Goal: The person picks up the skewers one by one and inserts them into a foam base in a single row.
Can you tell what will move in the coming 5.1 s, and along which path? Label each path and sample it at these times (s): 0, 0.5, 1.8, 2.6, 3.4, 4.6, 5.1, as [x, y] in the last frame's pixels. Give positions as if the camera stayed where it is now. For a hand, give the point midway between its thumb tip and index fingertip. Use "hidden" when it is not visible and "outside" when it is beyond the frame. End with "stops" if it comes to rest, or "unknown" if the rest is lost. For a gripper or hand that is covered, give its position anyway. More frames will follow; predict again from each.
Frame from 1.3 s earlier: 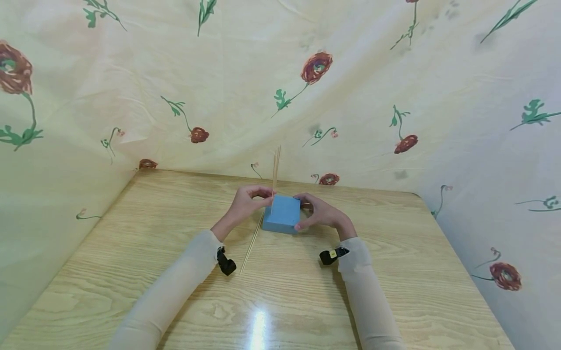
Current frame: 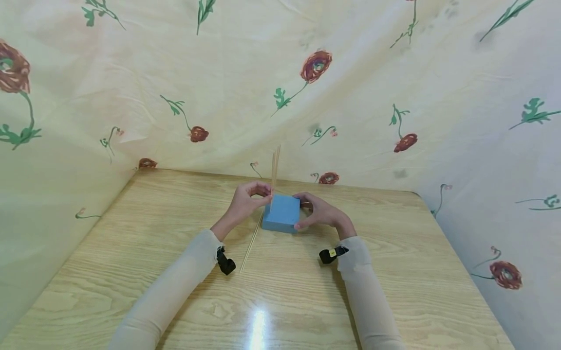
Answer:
thin wooden skewer: [250, 243] [250, 243] [250, 243] [250, 243] [250, 243] [249, 243] [237, 234]
left hand: [281, 194] [282, 196] [281, 197] [275, 199] [262, 223] [263, 229] [252, 229]

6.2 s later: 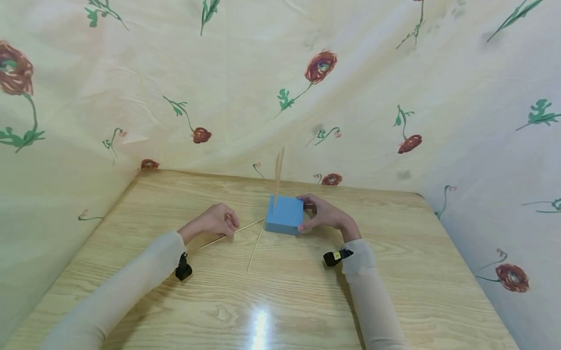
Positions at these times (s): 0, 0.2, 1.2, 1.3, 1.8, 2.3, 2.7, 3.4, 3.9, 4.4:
thin wooden skewer: [231, 233] [233, 232] [236, 225] [236, 224] [240, 215] [251, 206] [258, 199] [270, 187] stops
left hand: [243, 234] [243, 233] [245, 225] [246, 223] [249, 215] [259, 206] [268, 199] [281, 189] stops

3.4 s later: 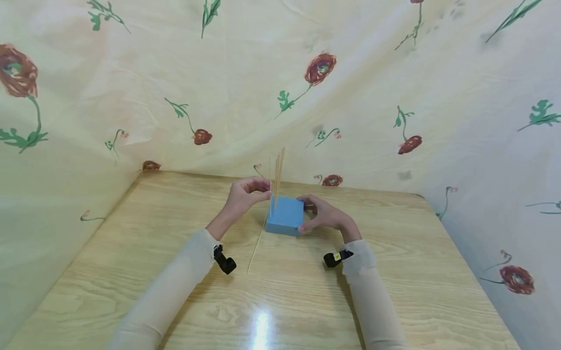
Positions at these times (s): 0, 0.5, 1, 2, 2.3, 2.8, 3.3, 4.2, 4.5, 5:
left hand: [280, 189] [283, 189] [284, 190] [284, 190] [284, 190] [284, 191] [285, 193] [284, 194] [284, 194] [275, 210]

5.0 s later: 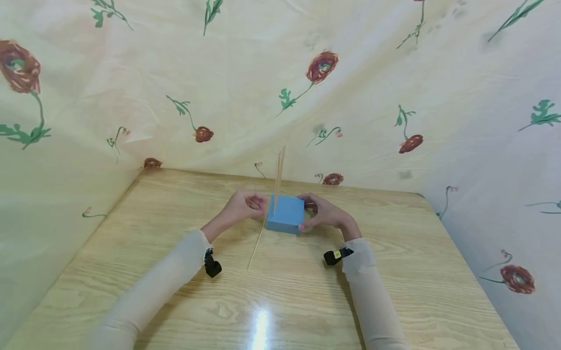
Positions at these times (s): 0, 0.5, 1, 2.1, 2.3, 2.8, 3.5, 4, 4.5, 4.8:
thin wooden skewer: [258, 242] [258, 242] [257, 244] [235, 233] [235, 232] [234, 232] [235, 223] [237, 217] [239, 210] [246, 202]
left hand: [275, 208] [265, 237] [265, 245] [239, 236] [238, 236] [236, 236] [236, 229] [240, 223] [245, 217] [253, 209]

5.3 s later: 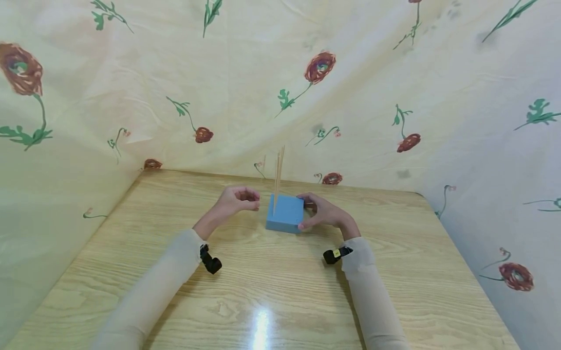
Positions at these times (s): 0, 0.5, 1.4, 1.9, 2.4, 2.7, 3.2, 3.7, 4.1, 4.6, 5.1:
thin wooden skewer: [260, 193] [273, 187] [274, 187] [275, 187] [275, 187] [275, 187] [275, 186] [276, 187] [271, 186] [273, 184] [272, 181]
left hand: [269, 202] [281, 199] [283, 200] [283, 201] [283, 202] [284, 203] [284, 203] [284, 202] [282, 200] [281, 199] [276, 199]

